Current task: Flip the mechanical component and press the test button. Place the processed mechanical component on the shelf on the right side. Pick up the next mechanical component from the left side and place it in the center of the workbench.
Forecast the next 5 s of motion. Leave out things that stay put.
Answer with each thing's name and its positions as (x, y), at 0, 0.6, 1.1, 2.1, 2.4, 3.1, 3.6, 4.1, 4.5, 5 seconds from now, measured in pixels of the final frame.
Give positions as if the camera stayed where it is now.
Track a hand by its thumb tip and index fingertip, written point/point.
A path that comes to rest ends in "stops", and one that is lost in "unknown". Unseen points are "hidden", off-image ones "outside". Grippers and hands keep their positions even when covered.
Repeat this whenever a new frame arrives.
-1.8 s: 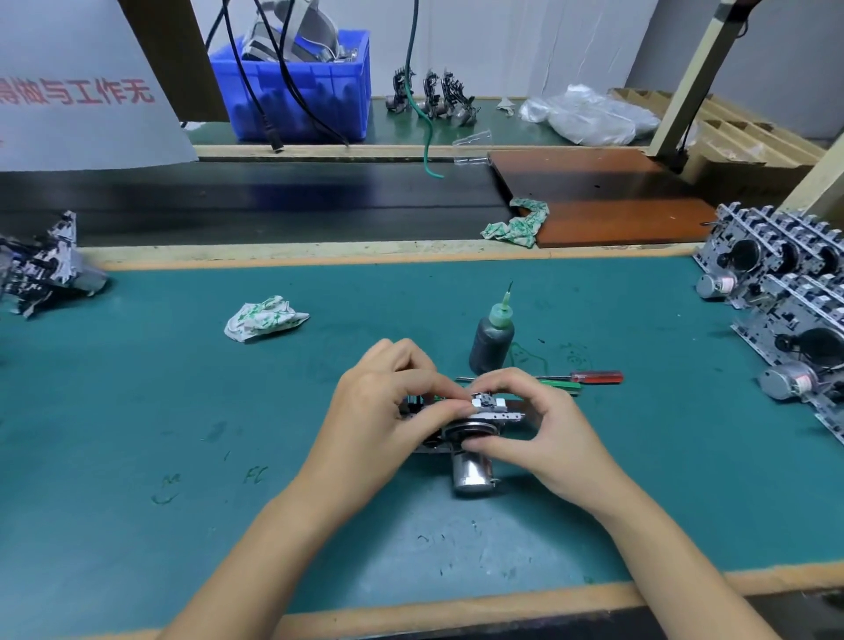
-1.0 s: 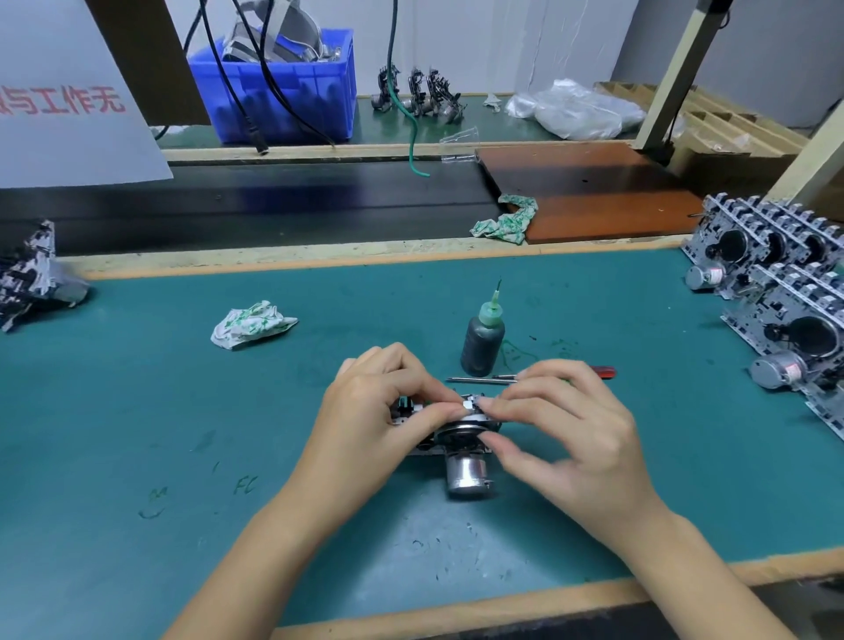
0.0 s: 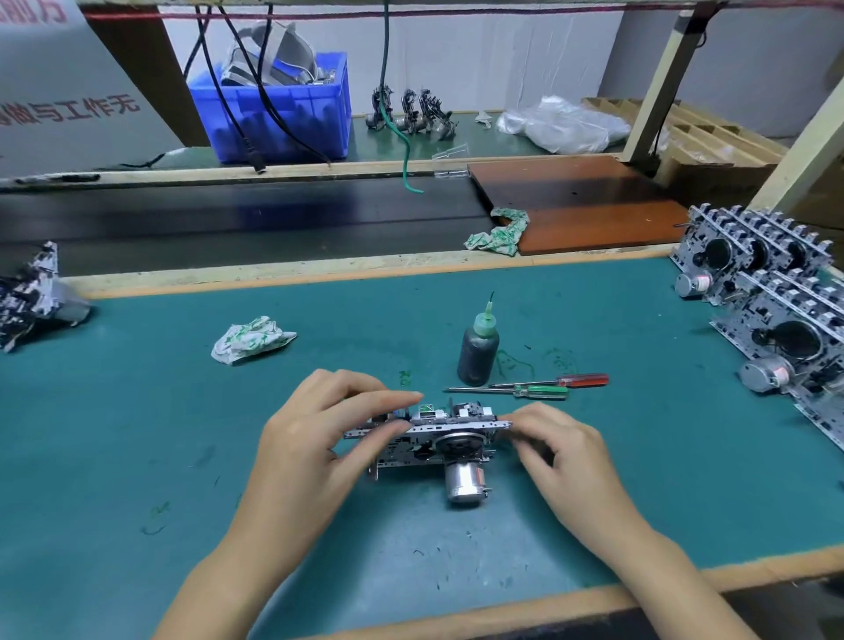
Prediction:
metal cassette mechanism with motor: (435, 445) (431, 455) (589, 405) (684, 270) (684, 264) (670, 255) stops
metal cassette mechanism with motor: hidden hidden hidden hidden hidden outside outside (211, 405) (435, 434) (456, 437)
left hand: (402, 421)/(418, 397) (406, 441)/(412, 426) (577, 360)/(577, 362) (665, 278)/(691, 216) (670, 289)/(685, 206) (229, 422)/(218, 407) outside (252, 447)/(257, 403) (429, 504)/(424, 448) (431, 504)/(411, 383)
right hand: (514, 440)/(484, 432) (455, 408)/(475, 401) (600, 385)/(669, 396) (701, 214)/(710, 232) (700, 210)/(711, 214) (211, 404)/(216, 382) outside (302, 377)/(313, 387) (455, 480)/(464, 462) (522, 403)/(516, 408)

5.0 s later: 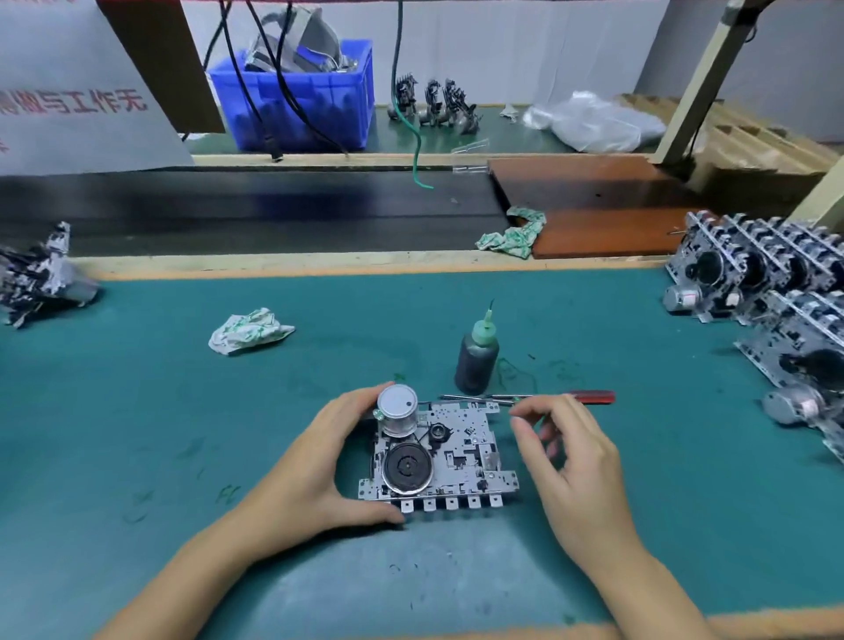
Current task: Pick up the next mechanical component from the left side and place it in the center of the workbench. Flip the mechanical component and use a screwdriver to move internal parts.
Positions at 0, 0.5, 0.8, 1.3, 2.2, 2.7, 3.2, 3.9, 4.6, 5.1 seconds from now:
metal cassette mechanism with motor: (438, 455) (445, 455) (442, 467) (438, 463) (361, 419) (364, 427) (369, 428) (379, 428) stops
green-handled screwdriver: (498, 400) (498, 400) (498, 400) (498, 400) (465, 401) (467, 435) (482, 481) (490, 484) stops
left hand: (413, 519)/(403, 389) (425, 530)/(417, 397) (421, 544)/(420, 398) (415, 527)/(376, 350) (326, 354)/(425, 387) (337, 357)/(427, 400) (354, 367)/(430, 402) (360, 365)/(431, 403) stops
right hand: (517, 420)/(511, 424) (507, 424)/(501, 431) (463, 480)/(471, 380) (459, 535)/(450, 406) (472, 431)/(479, 409) (435, 410)/(442, 438) (423, 436)/(447, 479) (413, 433)/(466, 477) (421, 437)/(442, 495) (427, 431)/(449, 485)

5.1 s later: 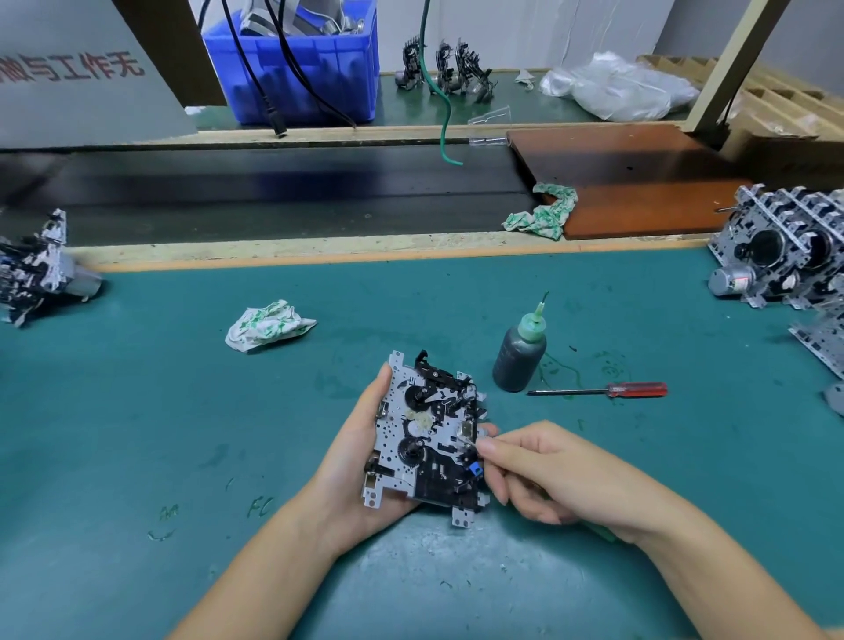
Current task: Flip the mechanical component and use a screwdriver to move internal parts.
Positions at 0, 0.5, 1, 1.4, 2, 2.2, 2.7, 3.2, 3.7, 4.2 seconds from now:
metal cassette mechanism with motor: (427, 438) (428, 437) (432, 440) (431, 442) (430, 429) (424, 447) (469, 470) (472, 463) (483, 470) (478, 471)
green-handled screwdriver: (547, 499) (554, 519) (561, 514) (569, 513) (578, 482) (553, 429) (615, 440) stops
left hand: (397, 368)/(472, 407) (395, 367)/(470, 403) (398, 368)/(467, 402) (395, 371)/(473, 412) (354, 359)/(467, 398) (377, 362)/(489, 416) (405, 370)/(427, 434) (475, 540)/(394, 536) (466, 577)/(405, 541) (463, 520)/(373, 540)
right hand: (473, 437)/(503, 498) (466, 442)/(519, 507) (460, 438)/(537, 508) (461, 447)/(540, 519) (524, 393)/(524, 439) (528, 423)/(527, 411) (517, 519)/(557, 484) (508, 514)/(566, 500) (503, 515)/(573, 505) (503, 537)/(570, 513)

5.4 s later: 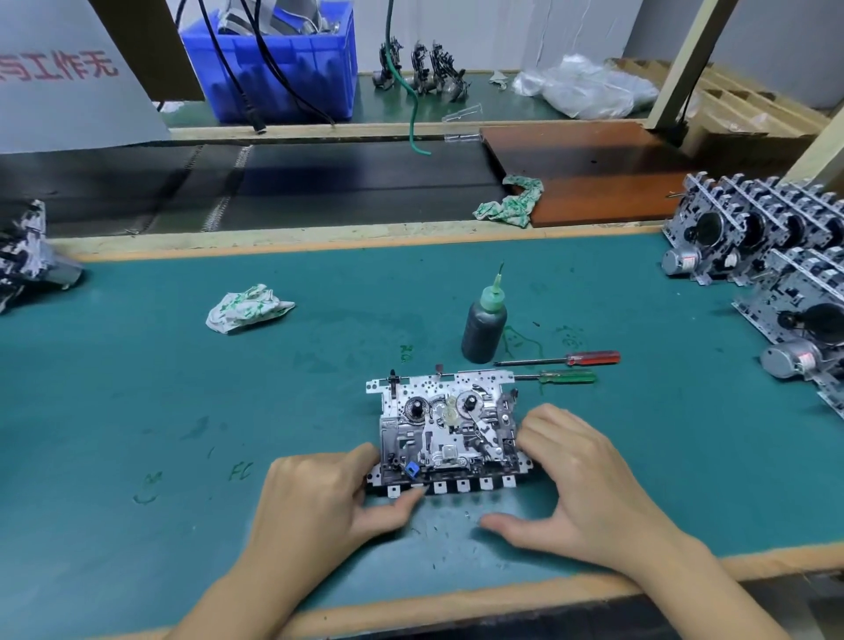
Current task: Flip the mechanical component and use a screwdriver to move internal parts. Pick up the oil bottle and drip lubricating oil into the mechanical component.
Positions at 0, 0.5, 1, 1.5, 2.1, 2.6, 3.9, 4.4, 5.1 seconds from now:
metal cassette mechanism with motor: (447, 433) (443, 431) (413, 413) (402, 394) (400, 387) (399, 389) (398, 387) (407, 393) (429, 373)
dark oil bottle with green nozzle: (484, 327) (484, 327) (484, 327) (484, 327) (515, 309) (536, 359) (523, 365) (509, 316) (492, 291)
left hand: (414, 486)/(348, 501) (440, 491)/(349, 499) (370, 385)/(349, 452) (406, 449)/(331, 469) (396, 443)/(332, 466) (398, 441)/(329, 466) (395, 438)/(330, 465) (413, 414)/(344, 460) (384, 326)/(335, 375)
right hand: (474, 510)/(534, 476) (477, 476)/(531, 473) (469, 377)/(481, 441) (498, 326)/(517, 321) (504, 302)/(522, 292) (545, 332)/(538, 320) (512, 344)/(519, 352) (485, 322)/(513, 279) (486, 343)/(502, 313)

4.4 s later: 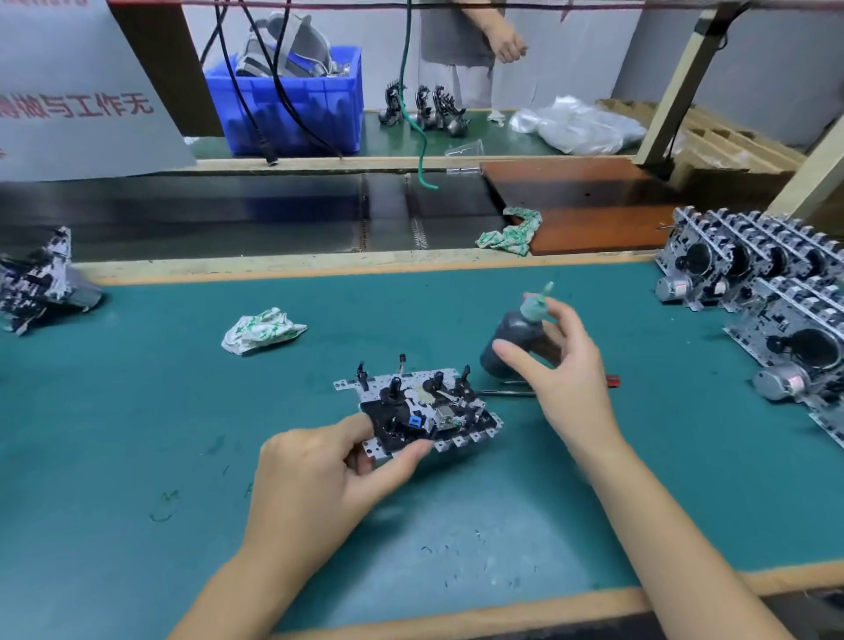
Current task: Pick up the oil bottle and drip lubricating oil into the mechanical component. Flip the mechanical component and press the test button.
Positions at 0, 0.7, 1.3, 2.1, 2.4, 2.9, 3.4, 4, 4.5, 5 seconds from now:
metal cassette mechanism with motor: (422, 410) (442, 390) (445, 392) (447, 391) (446, 386) (444, 383) (445, 390) (444, 389) (612, 399) (777, 343)
dark oil bottle with green nozzle: (516, 339) (502, 329) stops
left hand: (429, 430)/(360, 476) (400, 348)/(350, 394) (453, 365)/(464, 359) (447, 364)/(462, 355) (445, 361)/(463, 353) (452, 361)/(464, 342) (442, 362)/(465, 348) (439, 369)/(434, 362) (613, 364)/(608, 358) (780, 290)/(781, 288)
right hand: (492, 344)/(518, 304) (495, 364)/(509, 336) (448, 404)/(456, 363) (445, 408)/(458, 373) (450, 403)/(457, 352) (512, 358)/(496, 347) (526, 390)/(502, 392) (432, 365)/(468, 356) (620, 365)/(660, 390) (776, 312)/(813, 331)

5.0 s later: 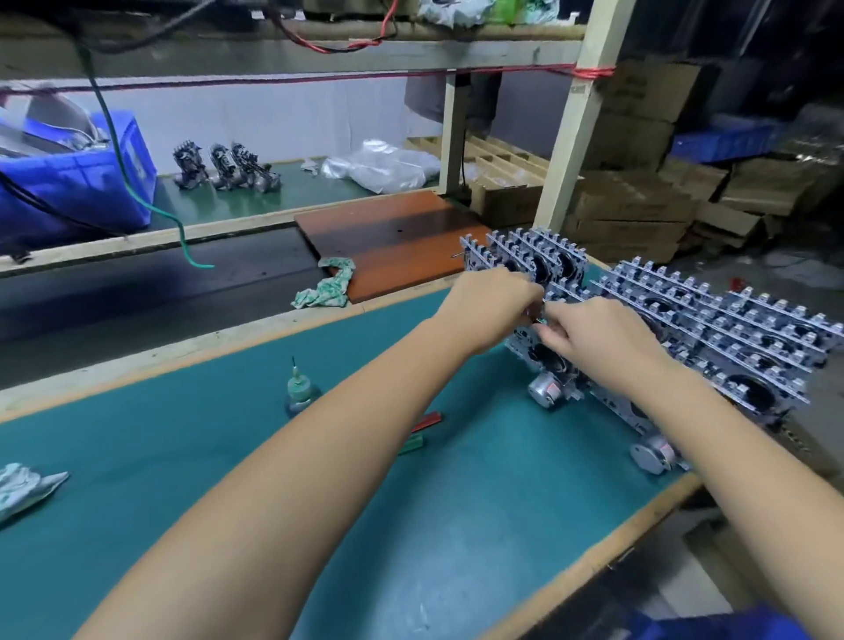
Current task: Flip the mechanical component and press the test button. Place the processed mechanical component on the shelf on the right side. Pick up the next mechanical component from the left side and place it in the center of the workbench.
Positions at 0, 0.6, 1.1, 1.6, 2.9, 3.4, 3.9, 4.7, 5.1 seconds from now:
metal cassette mechanism with motor: (543, 346) (508, 343) stops
metal cassette mechanism with motor: hidden hidden hidden hidden outside (231, 579) (242, 555) (242, 567) (242, 571)
left hand: (532, 302)/(535, 298) (439, 345)/(456, 334) outside unknown
right hand: (536, 320)/(562, 330) (440, 349)/(458, 342) outside outside (178, 531)/(180, 547) (330, 448)/(365, 511) (335, 463)/(319, 474) (335, 466)/(323, 473) (337, 467)/(323, 468)

